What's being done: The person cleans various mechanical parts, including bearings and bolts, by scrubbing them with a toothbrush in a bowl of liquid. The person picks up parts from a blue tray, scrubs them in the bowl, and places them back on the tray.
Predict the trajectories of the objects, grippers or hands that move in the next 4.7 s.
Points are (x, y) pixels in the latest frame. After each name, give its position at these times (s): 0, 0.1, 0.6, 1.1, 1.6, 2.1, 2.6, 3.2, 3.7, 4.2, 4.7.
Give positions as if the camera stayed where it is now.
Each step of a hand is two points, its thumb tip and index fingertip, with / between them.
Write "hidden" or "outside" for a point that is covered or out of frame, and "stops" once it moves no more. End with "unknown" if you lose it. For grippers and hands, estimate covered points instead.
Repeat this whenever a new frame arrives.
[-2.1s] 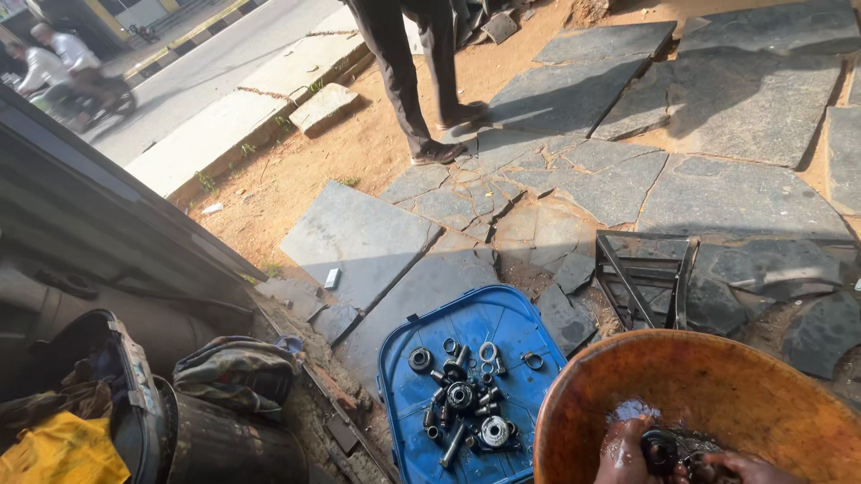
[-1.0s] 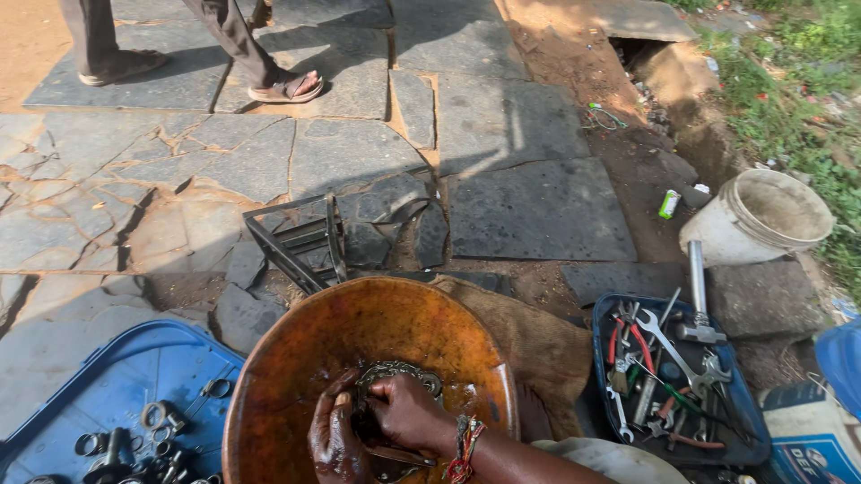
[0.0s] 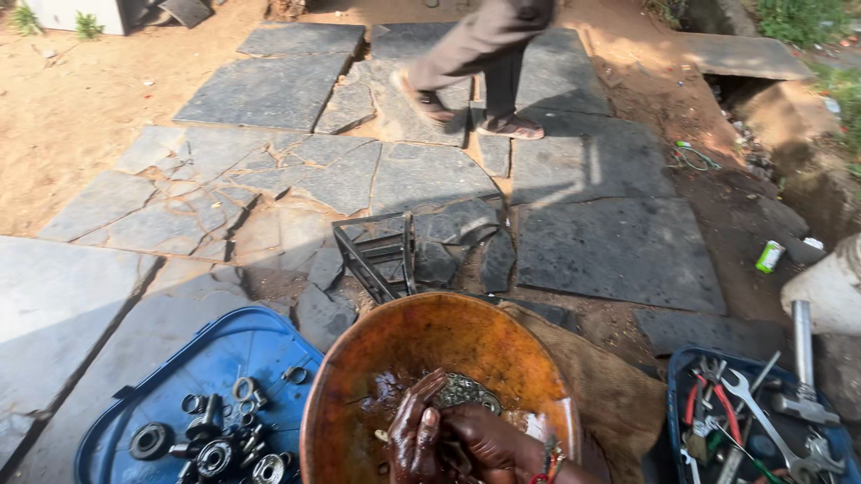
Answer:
black round pulley wheel: hidden hidden hidden hidden hidden (442, 434) hidden hidden (414, 415) (424, 424) hidden
oily dark rag: (445, 394) (445, 393) (441, 433) (442, 422) (442, 411) (484, 384) (443, 418) (466, 399) (459, 441) (426, 417) (448, 424)
left hand: (422, 395)/(431, 393) (424, 395)/(433, 394) (409, 387)/(419, 390) (419, 395)/(427, 398) (415, 407)/(438, 411) (421, 406)/(443, 415) (414, 401)/(446, 399) (449, 415)/(454, 404) (391, 393)/(420, 390) (404, 408)/(426, 407) (432, 434)/(426, 413)
right hand: (439, 422)/(438, 436) (437, 415)/(432, 430) (441, 410)/(435, 415) (439, 419)/(435, 418) (448, 409)/(446, 405) (477, 402)/(520, 286) (443, 424)/(434, 401) (463, 405)/(470, 393) (475, 435)/(453, 417) (432, 435)/(421, 412) (446, 431)/(458, 438)

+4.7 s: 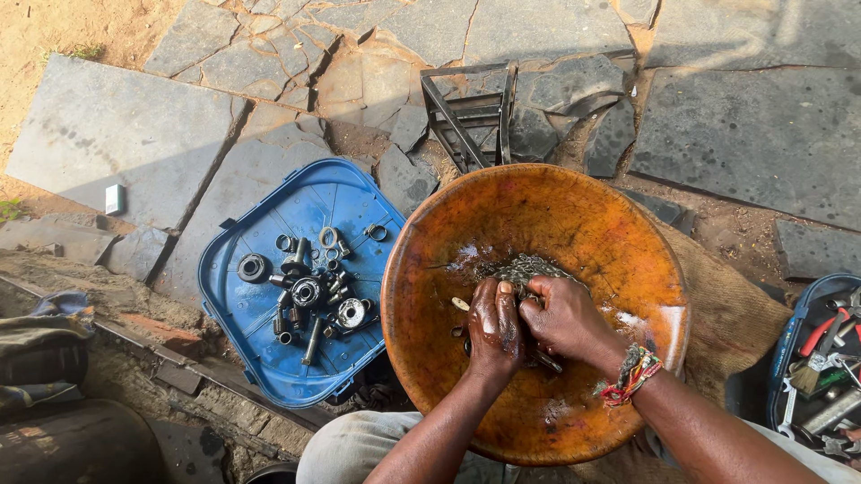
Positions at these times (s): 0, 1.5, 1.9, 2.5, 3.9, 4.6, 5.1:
black round pulley wheel: hidden hidden (508, 266) (518, 284) hidden (553, 310) (511, 290)
oily dark rag: (527, 296) (550, 279) (549, 289) (538, 298) hidden (571, 286) (557, 291)
left hand: (510, 304)/(506, 283) (507, 269)/(512, 273) (498, 257)/(493, 254) (512, 271)/(528, 284) (525, 297)/(549, 306) (539, 298)/(560, 309) (485, 263)/(525, 269)
right hand: (525, 303)/(536, 311) (556, 286)/(562, 267) (551, 307)/(539, 295) (525, 305)/(528, 287) (529, 293)/(527, 292) (566, 274)/(571, 277) (550, 317)/(539, 304)

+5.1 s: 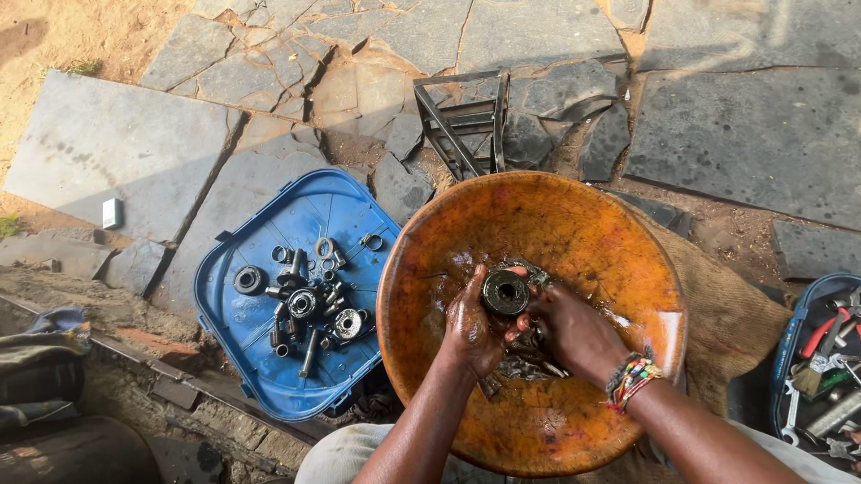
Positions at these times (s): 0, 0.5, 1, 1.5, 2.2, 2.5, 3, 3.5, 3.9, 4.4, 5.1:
black round pulley wheel: (506, 293) (513, 296) (531, 297) (528, 286) hidden hidden hidden hidden hidden hidden (507, 262)
oily dark rag: (552, 293) (536, 299) (553, 299) (543, 298) (532, 297) (542, 313) (535, 298) (568, 290) (526, 268) (550, 265) (551, 269)
left hand: (479, 266)/(519, 272) (494, 265)/(507, 275) (550, 302)/(546, 284) (537, 299)/(516, 282) (474, 254)/(493, 271) (493, 262)/(498, 275) (475, 256)/(485, 270) (510, 275)/(503, 294) (544, 318)/(548, 312) (529, 279)/(537, 287) (484, 260)/(505, 256)
right hand: (546, 319)/(535, 306) (532, 300)/(525, 289) (538, 304)/(532, 293) (537, 304)/(523, 299) (553, 320)/(538, 287) (544, 324)/(537, 296) (548, 325)/(530, 286) (561, 267)/(550, 261) (514, 271)/(501, 266) (543, 259)/(524, 245) (527, 263)/(529, 251)

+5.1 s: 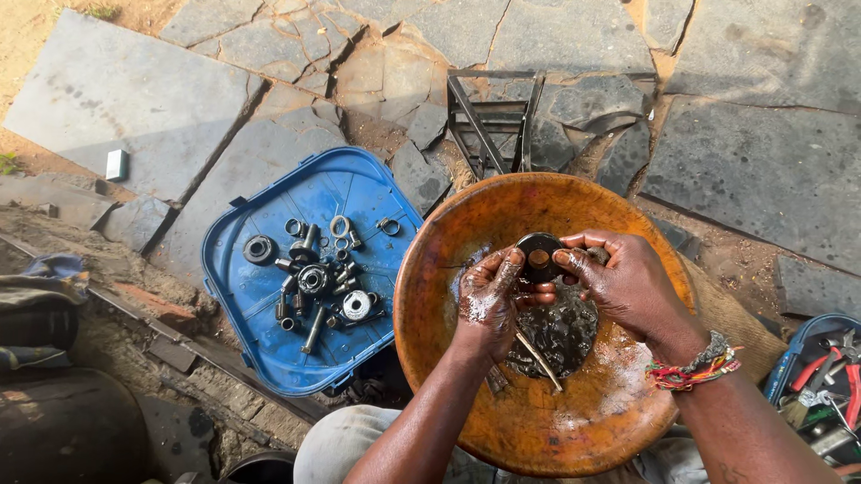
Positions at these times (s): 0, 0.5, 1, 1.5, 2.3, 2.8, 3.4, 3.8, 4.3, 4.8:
black round pulley wheel: (538, 258) (544, 256) (536, 275) (538, 269) (568, 249) (555, 260) stops
oily dark rag: (581, 269) (579, 274) (578, 279) (573, 278) (595, 291) (594, 296) (599, 292) (599, 293) (599, 295) (605, 276)
left hand: (517, 253)/(536, 252) (553, 282)/(534, 237) (536, 267)/(528, 260) (526, 259)/(521, 249) (553, 273)/(533, 238) (532, 270)/(528, 252) (533, 274)/(529, 257) (534, 274)/(529, 257) (534, 275)/(530, 259) (543, 280)/(533, 260)
right hand: (559, 260)/(559, 250) (565, 260)/(552, 237) (553, 278)/(539, 256) (549, 294)/(539, 236) (590, 245)/(569, 263) (584, 257)/(562, 259) (579, 265)/(568, 254) (581, 267)/(570, 254) (579, 267)/(569, 255) (583, 265)/(573, 249)

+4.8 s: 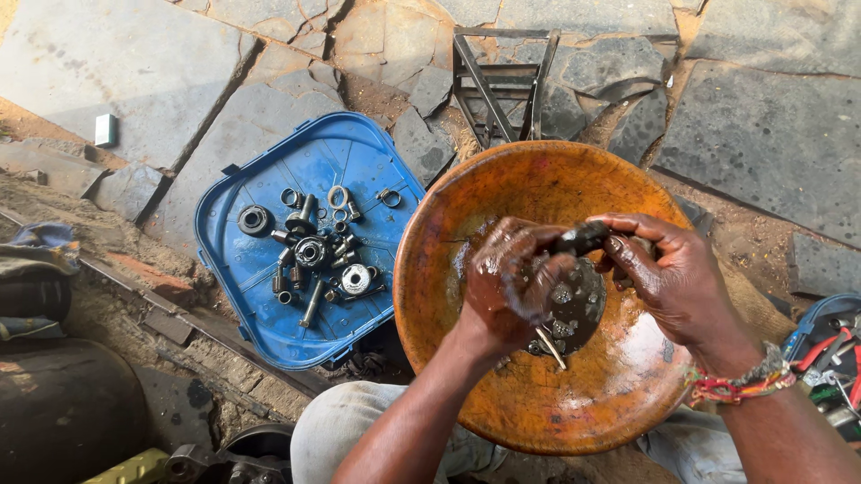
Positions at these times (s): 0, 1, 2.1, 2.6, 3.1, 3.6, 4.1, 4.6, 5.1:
black round pulley wheel: (583, 238) (574, 252) (527, 265) (286, 273) (281, 274) (275, 274) (275, 274) (254, 267) (237, 261)
oily dark rag: (630, 255) (608, 260) (580, 306) (561, 310) (573, 312) (565, 288) (554, 277) (559, 279) (551, 276)
toothbrush: (548, 343) (548, 343) (548, 343) (548, 343) (548, 343) (558, 285) (580, 267) (579, 269) (544, 250)
left hand: (562, 258)/(552, 236) (575, 271)/(559, 249) (571, 281)/(539, 228) (294, 251)/(274, 245) (305, 240)/(299, 235) (509, 339)/(512, 322) (514, 336)/(530, 313) (343, 240)/(339, 226) (261, 250)/(251, 254)
right hand: (606, 243)/(595, 225) (583, 268)/(575, 240) (575, 333)/(572, 312) (565, 333)/(568, 297) (572, 325)/(572, 302) (584, 304)/(573, 296) (568, 307)/(567, 290) (554, 320)/(558, 293) (549, 322)/(553, 296)

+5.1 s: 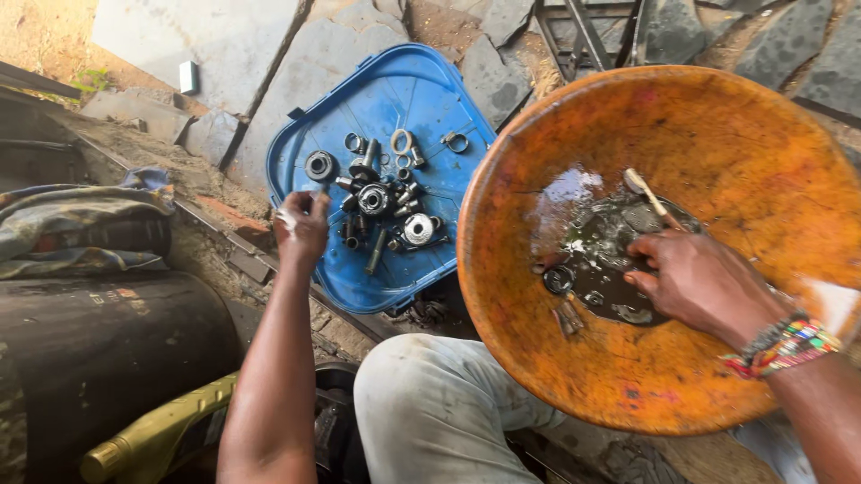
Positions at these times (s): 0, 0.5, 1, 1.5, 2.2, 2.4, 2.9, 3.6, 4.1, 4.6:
black round pulley wheel: (304, 206) (311, 171) (311, 169) (316, 163) stops
oily dark rag: (638, 231) (633, 231) (635, 225) (658, 274) (675, 270) (674, 230) (650, 206) (637, 259) (621, 222) (689, 188)
toothbrush: (652, 200) (629, 188) (647, 204) (711, 218) (685, 272) stops
small round bearing: hidden hidden hidden hidden (591, 219) (605, 216) (618, 230) (564, 216) (600, 234) (627, 240)
left hand: (325, 195)/(316, 198) (307, 177)/(297, 174) (313, 162)/(305, 155) (626, 287)/(631, 258) (602, 213)/(609, 203) (587, 203)/(606, 197) (608, 217)/(613, 213) (537, 185)/(579, 174) (574, 205)/(628, 213) (598, 208)/(646, 203)
right hand: (631, 282)/(637, 253) (630, 281)/(640, 255) (648, 286)/(653, 254) (681, 284)/(663, 269) (667, 272)/(664, 243) (670, 234)/(660, 202) (663, 187)/(678, 189) (652, 269)/(635, 241) (614, 216)/(630, 201) (681, 185)/(691, 176)

